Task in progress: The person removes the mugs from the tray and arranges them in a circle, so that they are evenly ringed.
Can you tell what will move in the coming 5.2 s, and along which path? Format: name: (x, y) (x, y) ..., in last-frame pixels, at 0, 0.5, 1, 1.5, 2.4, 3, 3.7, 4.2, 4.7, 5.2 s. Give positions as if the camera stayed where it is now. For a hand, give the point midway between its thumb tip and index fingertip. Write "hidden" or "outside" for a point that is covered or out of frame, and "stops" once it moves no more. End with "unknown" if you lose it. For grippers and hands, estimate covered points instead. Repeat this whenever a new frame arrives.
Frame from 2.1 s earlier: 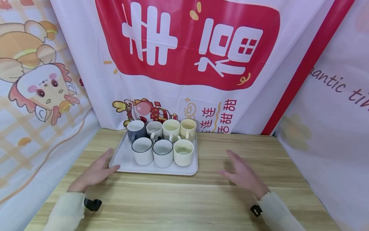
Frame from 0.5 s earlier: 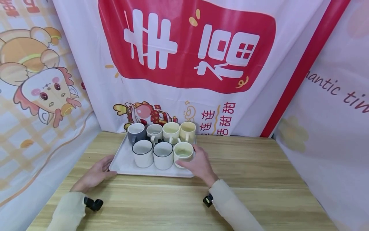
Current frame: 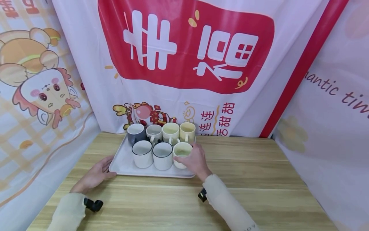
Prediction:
cream mug with ring handle: (182, 155) (185, 157) (192, 156) (207, 154) (214, 154) stops
right hand: (178, 150) (181, 153) (187, 153) (203, 149) (210, 149) (211, 150) (207, 143) (181, 148) (166, 150) (159, 151)

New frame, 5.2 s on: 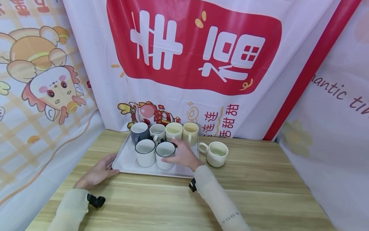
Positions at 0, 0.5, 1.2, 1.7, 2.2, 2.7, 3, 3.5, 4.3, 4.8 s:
white mug with black rim: (165, 155) (166, 157) (180, 150) (209, 136) (233, 127) (236, 137) (235, 143) (234, 149) stops
right hand: (162, 150) (162, 151) (176, 146) (206, 130) (229, 121) (232, 131) (230, 138) (230, 144) (229, 141) (222, 134)

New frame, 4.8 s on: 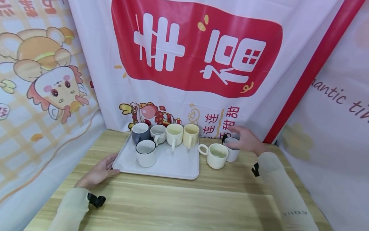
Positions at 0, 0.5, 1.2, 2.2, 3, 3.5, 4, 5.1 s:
white mug with black rim: (146, 153) (146, 153) (146, 153) (146, 153) (171, 160) (213, 173) (248, 171) (250, 155)
right hand: (223, 136) (194, 140) (156, 149) (144, 147) (166, 156) (211, 167) (244, 164) (247, 149)

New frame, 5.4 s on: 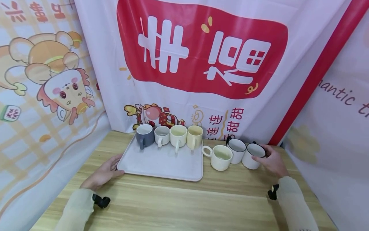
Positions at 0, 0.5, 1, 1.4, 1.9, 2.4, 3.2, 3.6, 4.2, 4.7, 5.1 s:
yellow mug: (195, 137) (195, 137) (195, 137) (195, 137) (195, 137) (195, 136) (192, 147) (205, 157) (248, 173) (268, 174) (269, 173)
right hand: (251, 151) (252, 138) (218, 135) (190, 141) (186, 142) (189, 139) (194, 146) (213, 156) (260, 175) (280, 179) unknown

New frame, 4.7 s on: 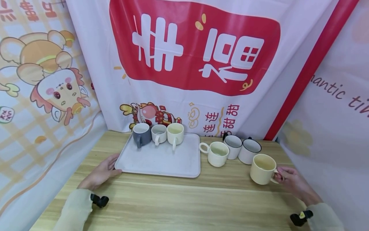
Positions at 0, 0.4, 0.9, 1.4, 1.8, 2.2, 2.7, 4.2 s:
cream mug with ring handle: (175, 133) (175, 133) (175, 133) (175, 133) (175, 133) (175, 133) (175, 133) (185, 157)

